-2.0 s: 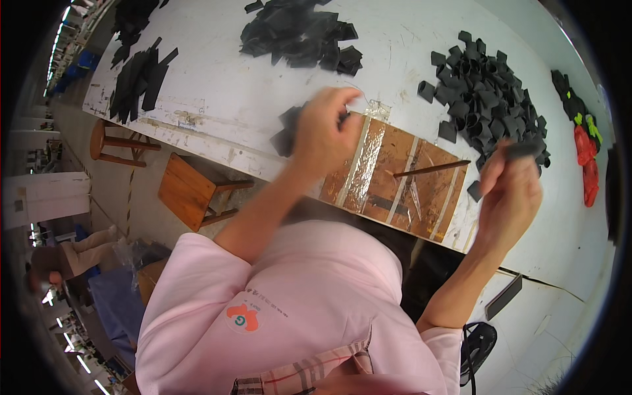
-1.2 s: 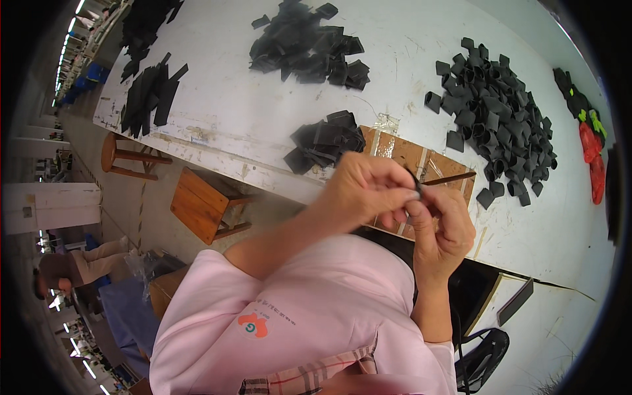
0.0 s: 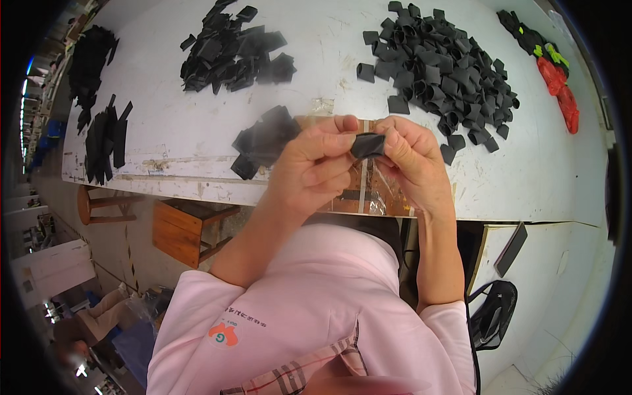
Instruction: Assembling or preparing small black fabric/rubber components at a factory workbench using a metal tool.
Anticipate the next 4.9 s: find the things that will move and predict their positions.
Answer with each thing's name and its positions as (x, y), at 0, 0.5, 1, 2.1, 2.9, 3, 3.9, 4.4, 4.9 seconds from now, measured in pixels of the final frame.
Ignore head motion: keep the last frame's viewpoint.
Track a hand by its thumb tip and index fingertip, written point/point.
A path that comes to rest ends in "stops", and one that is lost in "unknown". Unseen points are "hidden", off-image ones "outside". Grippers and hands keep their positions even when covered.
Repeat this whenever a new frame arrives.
small black fabric sleeve: (368, 145) (375, 146) (360, 126) (367, 139) (437, 137) (408, 150) (368, 168) hidden hidden
left hand: (340, 133)/(355, 117) (360, 131)/(360, 95) (330, 115)/(331, 105) (351, 140)/(352, 126) (359, 170)/(352, 130) (372, 181)/(370, 149) (346, 169)/(339, 174) (270, 110)/(263, 105) (292, 136)/(296, 123)
right hand: (387, 123)/(380, 149) (397, 141)/(404, 129) (370, 155)/(390, 126) (379, 149)/(384, 140) (441, 152)/(427, 157) (425, 160)/(408, 173) (379, 189)/(383, 183) (427, 143)/(421, 139) (339, 191)/(349, 174)

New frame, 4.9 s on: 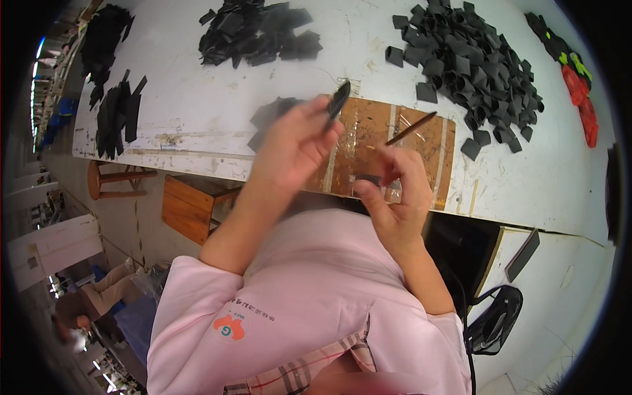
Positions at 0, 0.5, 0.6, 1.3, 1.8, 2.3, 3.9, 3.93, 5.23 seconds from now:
small black fabric sleeve: (338, 102) (403, 173) (401, 183) (396, 219) (402, 159) hidden (405, 132) (405, 127) (395, 120)
left hand: (316, 114)/(320, 100) (372, 148)/(389, 139) (390, 147)/(400, 150) (401, 197)/(398, 198) (394, 162)/(397, 164) (386, 169)/(388, 168) (373, 108)/(390, 97) (375, 110)/(391, 100) (364, 114)/(376, 104)
right hand: (363, 175)/(375, 158) (408, 173)/(409, 147) (409, 183)/(421, 137) (402, 220)/(407, 147) (409, 169)/(418, 161) (402, 169)/(406, 165) (426, 101)/(422, 128) (426, 103)/(422, 130) (409, 128)/(412, 118)

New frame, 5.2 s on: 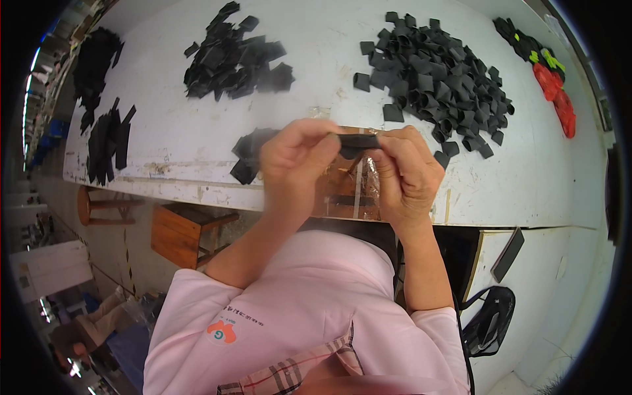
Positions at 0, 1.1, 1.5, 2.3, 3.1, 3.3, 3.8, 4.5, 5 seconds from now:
small black fabric sleeve: hidden (291, 146) (369, 182) (362, 183) (351, 181) (356, 186) (360, 167) (365, 146) (363, 157)
left hand: (329, 141)/(339, 131) (279, 148)/(282, 144) (342, 185)/(350, 176) (354, 184)/(356, 183) (341, 169)/(335, 157) (349, 182)/(352, 162) (334, 159)/(344, 148) (338, 134)/(354, 121) (337, 144)/(358, 128)
right hand: (371, 150)/(373, 141) (350, 185)/(356, 180) (381, 173)/(371, 176) (366, 179)/(361, 178) (361, 185)/(364, 179) (365, 181)/(369, 180) (378, 157)/(369, 171) (389, 123)/(373, 136) (373, 131)/(377, 155)

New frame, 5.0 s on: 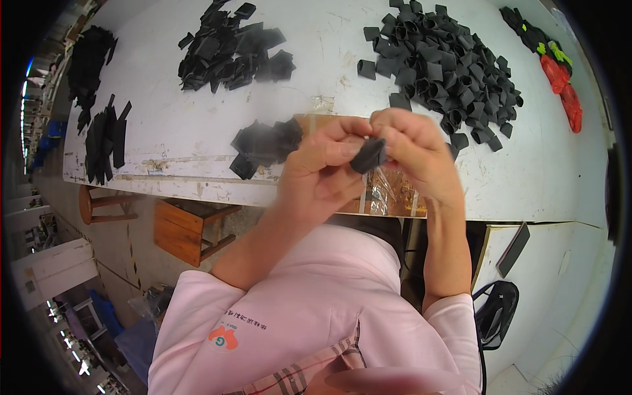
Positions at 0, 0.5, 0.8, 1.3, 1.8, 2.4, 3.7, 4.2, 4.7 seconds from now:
small black fabric sleeve: (369, 155) (375, 150) (361, 133) (379, 140) hidden hidden hidden hidden hidden
small black fabric sleeve: hidden hidden hidden hidden hidden (335, 191) (372, 164) (373, 166) (374, 186)
left hand: (341, 141)/(363, 124) (383, 148)/(387, 130) (323, 121)/(334, 119) (363, 150)/(362, 135) (236, 133)/(231, 132) (322, 180)/(331, 184) (372, 180)/(372, 178) (367, 171)/(368, 169) (364, 184)/(367, 166)
right hand: (381, 128)/(385, 152) (373, 168)/(399, 135) (375, 151)/(388, 135) (390, 146)/(396, 144) (393, 162)/(379, 169) (343, 197)/(346, 180) (380, 183)/(390, 173) (389, 179)/(392, 169) (386, 178)/(389, 171)

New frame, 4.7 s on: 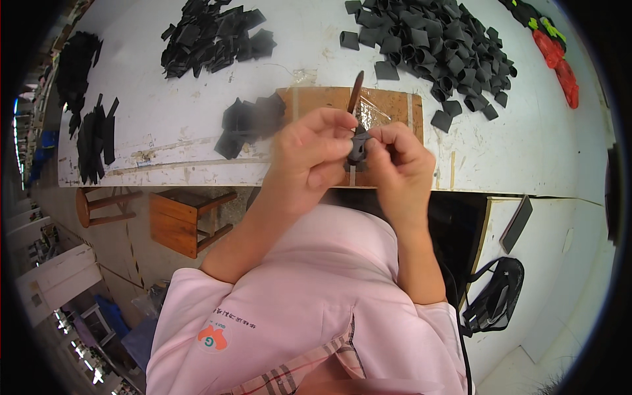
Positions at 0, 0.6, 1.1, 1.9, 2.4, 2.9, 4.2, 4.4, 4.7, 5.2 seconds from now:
small black fabric sleeve: (358, 148) (358, 138) (343, 104) (353, 97) (361, 98) (346, 95) hidden hidden hidden hidden
small black fabric sleeve: hidden hidden hidden hidden hidden hidden hidden (313, 135) (345, 127) (355, 95)
left hand: (344, 144)/(348, 125) (325, 130)/(355, 77) (305, 87)/(324, 67) (324, 95)/(335, 81) (355, 88)/(367, 64) (310, 88)/(320, 79) (254, 124)/(253, 121) (312, 155)/(312, 144) (329, 130)/(327, 116) (318, 86)/(340, 64)
right hand: (372, 141)/(374, 133) (392, 113)/(375, 143) (361, 79)/(365, 108) (367, 73)/(359, 99) (359, 112)/(379, 85) (373, 117)/(371, 94) (332, 154)/(335, 151) (322, 154)/(327, 138) (355, 133)/(361, 122) (380, 62)/(376, 96)

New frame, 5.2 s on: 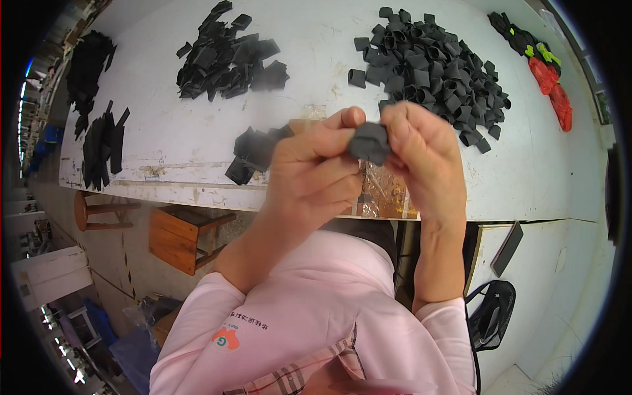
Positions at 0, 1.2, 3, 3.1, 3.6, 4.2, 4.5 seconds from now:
small black fabric sleeve: (369, 143) (355, 124) hidden hidden hidden hidden hidden
small black fabric sleeve: hidden hidden (318, 168) (320, 166) (358, 172) (362, 134) (363, 142)
left hand: (338, 132)/(359, 116) (323, 114)/(334, 111) (309, 175)/(309, 173) (316, 178)/(317, 176) (343, 175)/(344, 159) (331, 125)/(358, 113) (336, 132)/(351, 121)
right hand: (392, 116)/(386, 143) (367, 145)/(379, 131) (326, 183)/(329, 173) (330, 183)/(334, 170) (369, 169)/(368, 171) (386, 109)/(381, 140) (380, 126)/(368, 140)

